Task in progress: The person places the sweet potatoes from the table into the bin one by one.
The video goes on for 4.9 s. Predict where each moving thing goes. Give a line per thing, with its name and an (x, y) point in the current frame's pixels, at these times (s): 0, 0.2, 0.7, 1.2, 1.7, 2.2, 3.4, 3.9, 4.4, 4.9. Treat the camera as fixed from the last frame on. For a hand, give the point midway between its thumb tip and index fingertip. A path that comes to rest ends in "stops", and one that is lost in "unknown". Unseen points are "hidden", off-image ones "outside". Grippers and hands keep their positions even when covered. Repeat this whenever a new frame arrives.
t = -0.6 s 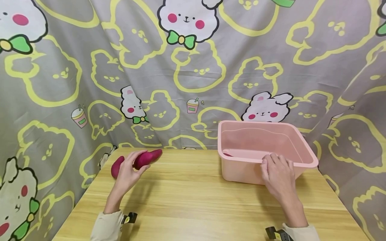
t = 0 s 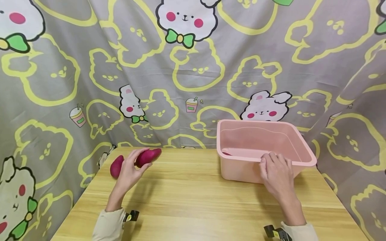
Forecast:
plump purple sweet potato: (144, 158) (145, 158) (149, 156) (154, 154) (159, 153) (164, 151) (178, 147) (185, 145) (190, 144) (200, 142)
left hand: (150, 157) (150, 157) (153, 156) (158, 154) (164, 152) (169, 151) (184, 147) (190, 145) (194, 143) (201, 143)

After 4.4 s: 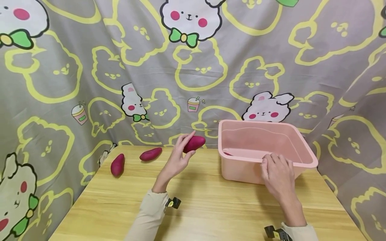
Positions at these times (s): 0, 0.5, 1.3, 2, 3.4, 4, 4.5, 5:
plump purple sweet potato: (194, 143) (203, 142) (218, 144) (234, 145) (240, 153) stops
left hand: (196, 142) (203, 143) (217, 144) (232, 146) (240, 152) (228, 150) (205, 143) (192, 141)

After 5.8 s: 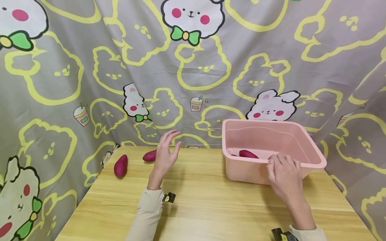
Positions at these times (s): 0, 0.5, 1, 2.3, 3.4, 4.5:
left hand: (180, 138) (171, 138) (162, 140) (158, 151) (156, 154) (154, 150)

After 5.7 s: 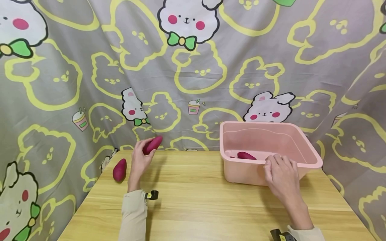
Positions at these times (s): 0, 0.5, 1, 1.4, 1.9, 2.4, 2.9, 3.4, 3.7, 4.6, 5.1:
slender purple sweet potato: (153, 145) (154, 143) (156, 141) (160, 140) (166, 140) (171, 140) (175, 140) (183, 141) (187, 141) (204, 143) (213, 144)
left hand: (153, 145) (154, 143) (157, 142) (160, 141) (167, 140) (172, 141) (177, 141) (185, 142) (189, 143) (207, 144) (215, 145)

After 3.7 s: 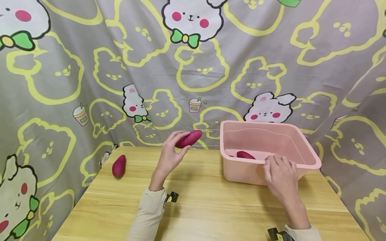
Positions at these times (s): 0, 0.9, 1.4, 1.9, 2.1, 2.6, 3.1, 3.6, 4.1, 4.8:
slender purple sweet potato: (189, 139) (206, 141) (214, 142) (221, 144) (224, 144) (230, 146) (238, 148) (242, 150) (244, 152) (252, 155)
left hand: (190, 141) (208, 143) (216, 144) (223, 145) (226, 145) (232, 146) (239, 148) (243, 151) (244, 151) (243, 154)

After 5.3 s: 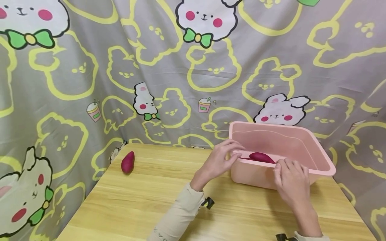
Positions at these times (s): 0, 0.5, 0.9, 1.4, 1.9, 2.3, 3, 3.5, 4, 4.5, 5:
left hand: (244, 153) (229, 150) (216, 150) (200, 145) (187, 142) (178, 140) (165, 137) (154, 136) (144, 138) (138, 141) (133, 145)

